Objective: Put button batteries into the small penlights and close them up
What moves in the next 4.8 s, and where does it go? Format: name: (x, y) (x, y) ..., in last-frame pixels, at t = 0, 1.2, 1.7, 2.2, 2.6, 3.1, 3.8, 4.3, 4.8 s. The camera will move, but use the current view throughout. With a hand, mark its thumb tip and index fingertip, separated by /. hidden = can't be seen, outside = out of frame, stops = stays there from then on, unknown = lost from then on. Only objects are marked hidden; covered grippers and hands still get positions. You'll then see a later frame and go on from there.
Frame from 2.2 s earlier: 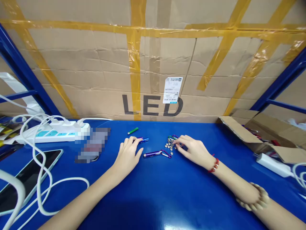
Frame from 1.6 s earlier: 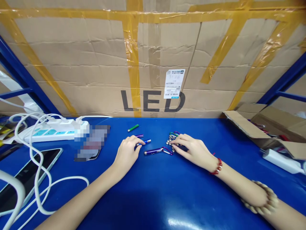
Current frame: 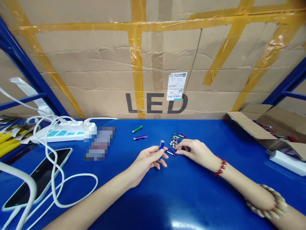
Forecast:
blue penlight body: (162, 146) (166, 159) (164, 152) (164, 152) (164, 152) (165, 153) (165, 157) (165, 155) (164, 154)
silver button battery: (176, 153) (171, 160) hidden hidden hidden hidden hidden hidden hidden
silver button battery: hidden hidden hidden (175, 147) (176, 150) (172, 151) (171, 154) (170, 153) hidden
left hand: (166, 149)/(168, 151) (172, 164)/(174, 162) (170, 153)/(169, 157) (171, 152)/(169, 157) (171, 153)/(169, 158) (170, 155)/(171, 157) (172, 160)/(173, 156) (172, 158)/(172, 156) (169, 157)/(169, 154)
right hand: (177, 151)/(176, 150) (175, 160)/(173, 160) (179, 148)/(174, 146) (178, 150)/(175, 150) (178, 150)/(177, 150) (178, 152)/(174, 150) (177, 157)/(173, 155) (174, 156)/(172, 151) (177, 149)/(171, 145)

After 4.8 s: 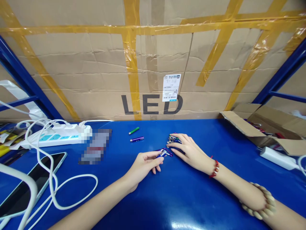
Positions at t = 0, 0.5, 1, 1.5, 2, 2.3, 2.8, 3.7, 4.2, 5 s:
blue penlight body: (160, 155) (161, 158) (161, 157) (160, 154) (159, 153) (159, 153) (162, 159) (161, 167) (160, 173) (160, 166)
penlight end cap with red clip: hidden hidden hidden hidden hidden (177, 143) (170, 157) (170, 167) (169, 172) (167, 165)
left hand: (165, 157)/(166, 155) (168, 163)/(167, 156) (166, 159)/(167, 155) (165, 156)/(166, 153) (165, 155)/(165, 154) (165, 151)/(162, 162) (169, 159)/(168, 161) (166, 168)/(169, 170) (169, 172)/(174, 172) (166, 165)/(166, 175)
right hand: (173, 149)/(167, 146) (172, 153)/(172, 152) (172, 152)/(167, 150) (172, 151)/(167, 145) (176, 145)/(171, 143) (176, 144)/(176, 146) (170, 156)/(170, 157) (168, 171)/(172, 171) (169, 178)/(174, 176) (169, 169)/(166, 162)

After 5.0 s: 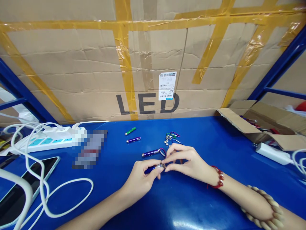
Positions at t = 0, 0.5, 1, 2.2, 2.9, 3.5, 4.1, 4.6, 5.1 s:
blue penlight body: (157, 167) (157, 171) (157, 176) (155, 167) (159, 176) (158, 175) (157, 171) (157, 167) (158, 173)
penlight end cap with red clip: (164, 166) (166, 170) (165, 175) (164, 166) (167, 175) (165, 175) (163, 170) (164, 165) (166, 172)
left hand: (162, 166)/(163, 177) (163, 173)/(164, 175) (163, 176)/(158, 179) (163, 167)/(164, 173) (162, 177)/(163, 182) (161, 174)/(165, 176) (160, 171)/(163, 170) (161, 167)/(163, 171) (161, 172)/(164, 176)
right hand: (166, 170)/(162, 163) (166, 172)/(166, 170) (162, 178)/(165, 174) (166, 169)/(163, 166) (164, 180)/(167, 174) (162, 175)/(169, 179) (162, 171)/(166, 174) (166, 166)/(163, 163) (170, 168)/(166, 170)

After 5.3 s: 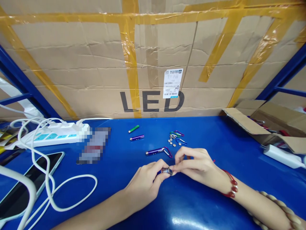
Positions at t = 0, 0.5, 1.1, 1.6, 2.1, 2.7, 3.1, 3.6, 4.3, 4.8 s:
blue penlight body: (163, 171) (164, 175) (161, 166) (163, 172) (163, 175) (162, 171) (163, 174) (165, 181) (163, 173) (162, 168)
penlight end cap with red clip: (171, 171) (171, 175) (168, 165) (171, 172) (171, 175) (169, 171) (171, 173) (173, 181) (171, 172) (169, 166)
left hand: (166, 172)/(169, 175) (166, 174)/(167, 176) (163, 165)/(168, 166) (165, 172)/(164, 176) (166, 176)/(164, 179) (165, 173)/(165, 175) (168, 176)/(165, 177) (169, 181)/(168, 185) (167, 174)/(171, 173) (167, 167)/(171, 170)
right hand: (176, 168)/(173, 172) (169, 177)/(179, 180) (171, 168)/(169, 163) (175, 170)/(171, 171) (169, 174)/(171, 174) (169, 177)/(173, 176) (170, 177)/(173, 174) (171, 184)/(173, 185) (168, 174)/(172, 175) (174, 166)/(169, 164)

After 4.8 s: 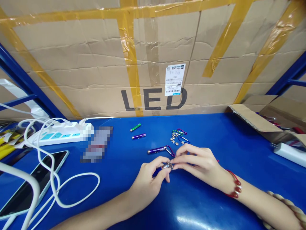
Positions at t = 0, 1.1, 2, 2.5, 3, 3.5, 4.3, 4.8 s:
blue penlight body: (164, 167) (161, 163) (166, 171) (168, 175) (169, 174) (163, 167) (166, 172) (166, 173)
penlight end cap with red clip: (171, 165) (170, 161) (174, 172) (174, 176) (173, 174) (171, 167) (174, 172) (173, 173)
left hand: (169, 166)/(173, 169) (167, 165)/(171, 164) (167, 171)/(171, 174) (168, 175)/(168, 182) (169, 175)/(171, 181) (167, 167)/(172, 169) (169, 173)/(171, 175) (168, 174)/(168, 178)
right hand: (176, 165)/(171, 163) (172, 168)/(171, 161) (171, 172)/(175, 171) (175, 174)/(175, 182) (171, 173)/(179, 187) (170, 165)/(173, 175) (177, 170)/(175, 172) (173, 173)/(175, 174)

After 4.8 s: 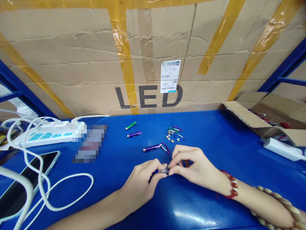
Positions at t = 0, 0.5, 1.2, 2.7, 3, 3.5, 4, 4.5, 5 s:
penlight end cap with red clip: (168, 171) (167, 165) (169, 171) (167, 164) (167, 166) (168, 171) (167, 170) (167, 167) (169, 167)
left hand: (163, 172)/(163, 175) (164, 166)/(169, 165) (164, 172)/(167, 175) (163, 166)/(169, 163) (162, 167)/(168, 169) (164, 172)/(163, 175) (163, 171)/(163, 175) (163, 169)/(163, 170) (165, 171)/(166, 170)
right hand: (168, 170)/(169, 171) (165, 164)/(169, 167) (168, 171)/(170, 170) (167, 165)/(168, 160) (167, 168)/(168, 164) (165, 174)/(167, 171) (166, 171)/(167, 171) (165, 166)/(167, 167) (167, 167)/(168, 167)

